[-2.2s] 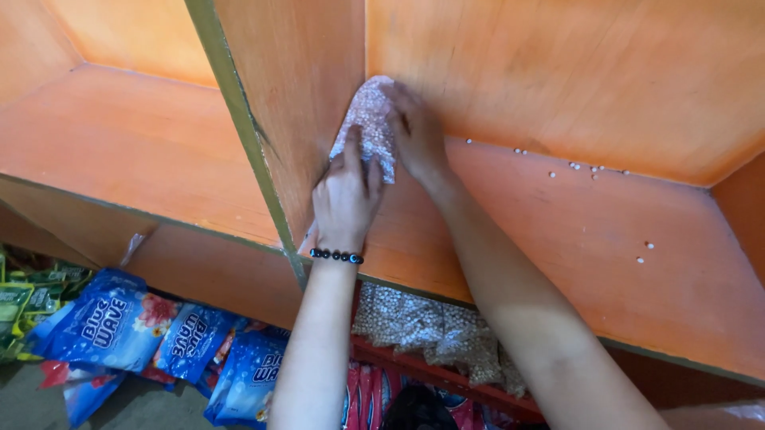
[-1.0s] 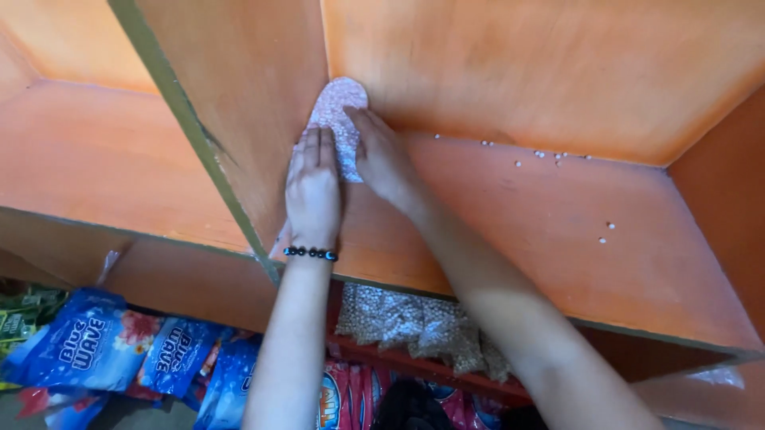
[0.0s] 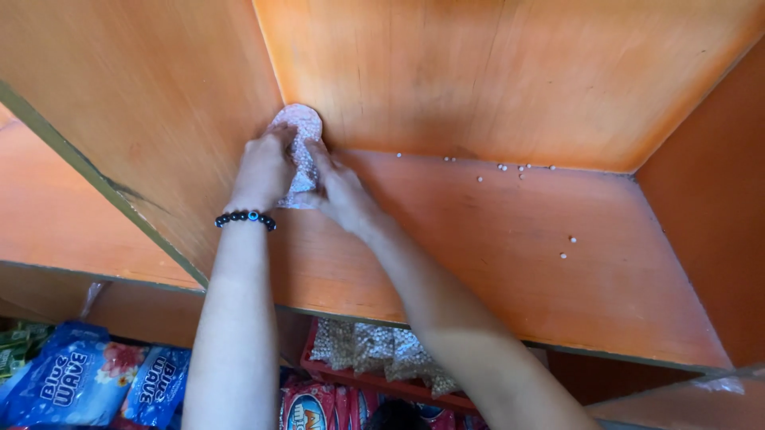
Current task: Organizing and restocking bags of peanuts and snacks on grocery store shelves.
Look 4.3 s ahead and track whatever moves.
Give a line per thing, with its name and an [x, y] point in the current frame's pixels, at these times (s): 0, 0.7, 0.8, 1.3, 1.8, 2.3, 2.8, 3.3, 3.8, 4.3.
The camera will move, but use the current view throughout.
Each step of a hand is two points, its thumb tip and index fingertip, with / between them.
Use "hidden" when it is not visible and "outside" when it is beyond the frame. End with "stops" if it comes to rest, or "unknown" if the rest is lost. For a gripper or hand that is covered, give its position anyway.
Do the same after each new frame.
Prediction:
left hand: [284, 153]/[294, 128] [296, 139]/[295, 135] [305, 130]/[297, 105] [314, 133]/[305, 111] [305, 142]/[292, 118] [284, 178]/[282, 151] [300, 139]/[292, 121] [290, 134]/[284, 119] [291, 187]/[288, 162] [302, 208]/[274, 155]
right hand: [300, 194]/[312, 138] [301, 205]/[319, 130] [304, 205]/[322, 133] [306, 195]/[320, 135] [303, 190]/[320, 134] [312, 188]/[306, 144] [311, 187]/[308, 142] [309, 193]/[306, 148] [320, 194]/[313, 147] [359, 211]/[349, 176]

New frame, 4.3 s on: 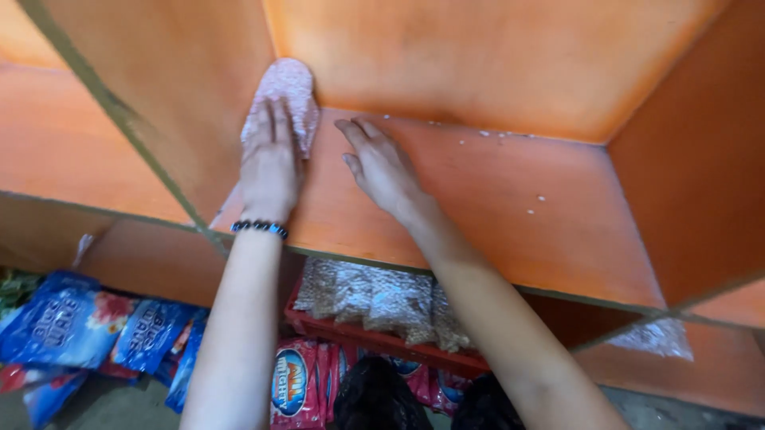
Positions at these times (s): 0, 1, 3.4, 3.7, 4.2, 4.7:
knotted clear bag of peanuts: hidden hidden [487, 368] [415, 355] [402, 279] [391, 118]
left hand: [296, 153]/[272, 98] [495, 404]/[504, 383] [472, 383]/[471, 343] [407, 348]/[412, 317] [388, 272]/[391, 244] [380, 125]/[359, 102]
right hand: [349, 157]/[341, 123] [544, 402]/[539, 392] [497, 380]/[507, 328] [435, 393]/[429, 331] [416, 300]/[415, 249] [396, 139]/[398, 94]

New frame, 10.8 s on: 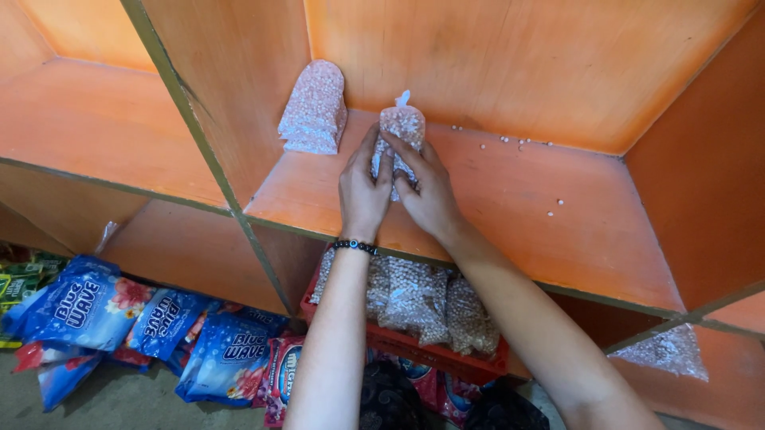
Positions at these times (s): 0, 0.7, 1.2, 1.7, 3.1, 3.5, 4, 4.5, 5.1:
knotted clear bag of peanuts: [399, 146] [400, 145] [395, 142] [389, 133] [374, 139] [368, 137] [367, 132] [370, 129] [373, 134]
left hand: [389, 150]/[376, 123] [389, 150]/[376, 124] [385, 148]/[366, 122] [381, 161]/[359, 119] [345, 136]/[331, 93] [329, 121]/[321, 91] [363, 153]/[368, 131] [363, 157]/[366, 139] [365, 154]/[368, 132]
right hand: [403, 177]/[389, 133] [403, 175]/[393, 131] [401, 174]/[390, 128] [395, 143]/[388, 109] [369, 137]/[374, 114] [359, 136]/[368, 112] [388, 118]/[382, 102] [378, 128]/[377, 113] [381, 132]/[375, 108]

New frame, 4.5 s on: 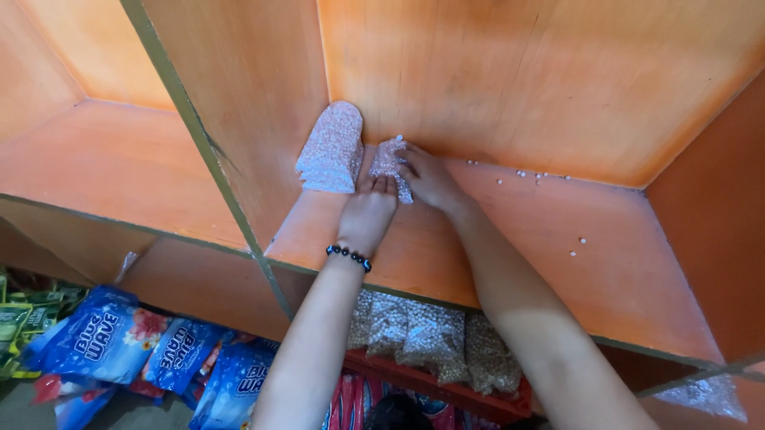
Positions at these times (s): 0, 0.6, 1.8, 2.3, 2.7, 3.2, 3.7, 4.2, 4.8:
left hand: [385, 198]/[387, 180] [387, 195]/[389, 173] [389, 198]/[388, 172] [426, 214]/[394, 174] [423, 216]/[393, 172] [412, 194]/[390, 167] [410, 186]/[389, 160] [412, 191]/[390, 154] [385, 189]/[385, 168]

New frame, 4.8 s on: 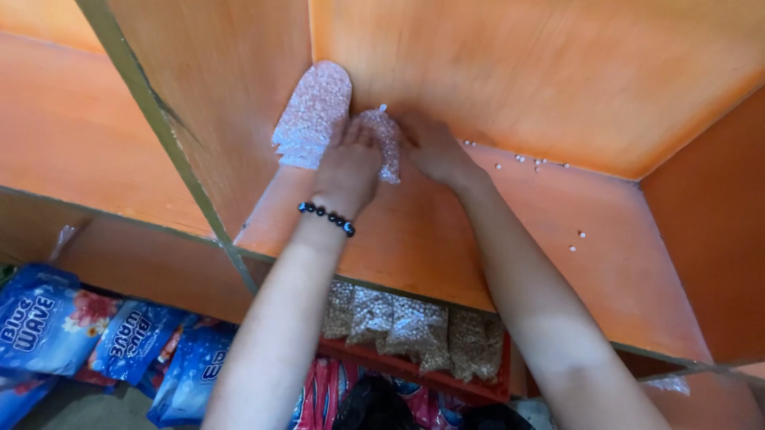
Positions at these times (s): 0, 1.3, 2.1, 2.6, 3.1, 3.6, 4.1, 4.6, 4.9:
knotted clear bag of peanuts: [377, 145] [374, 147] [359, 113] stops
small clear bag of peanuts: hidden hidden hidden hidden hidden [584, 310] [584, 310] [596, 315] [621, 329]
left hand: [371, 161]/[371, 137] [366, 167]/[364, 150] [358, 157]/[354, 142] [494, 293]/[515, 249] outside/[656, 428] [598, 414]/[598, 395] [590, 402]/[581, 384] [593, 399]/[590, 391] [614, 395]/[602, 379]
right hand: [396, 142]/[386, 120] [378, 129]/[371, 114] [466, 213]/[451, 188] [630, 427]/[634, 406] [644, 410]/[646, 397] [597, 377]/[601, 361] [589, 347]/[591, 323] [595, 326]/[587, 309] [624, 345]/[624, 330]

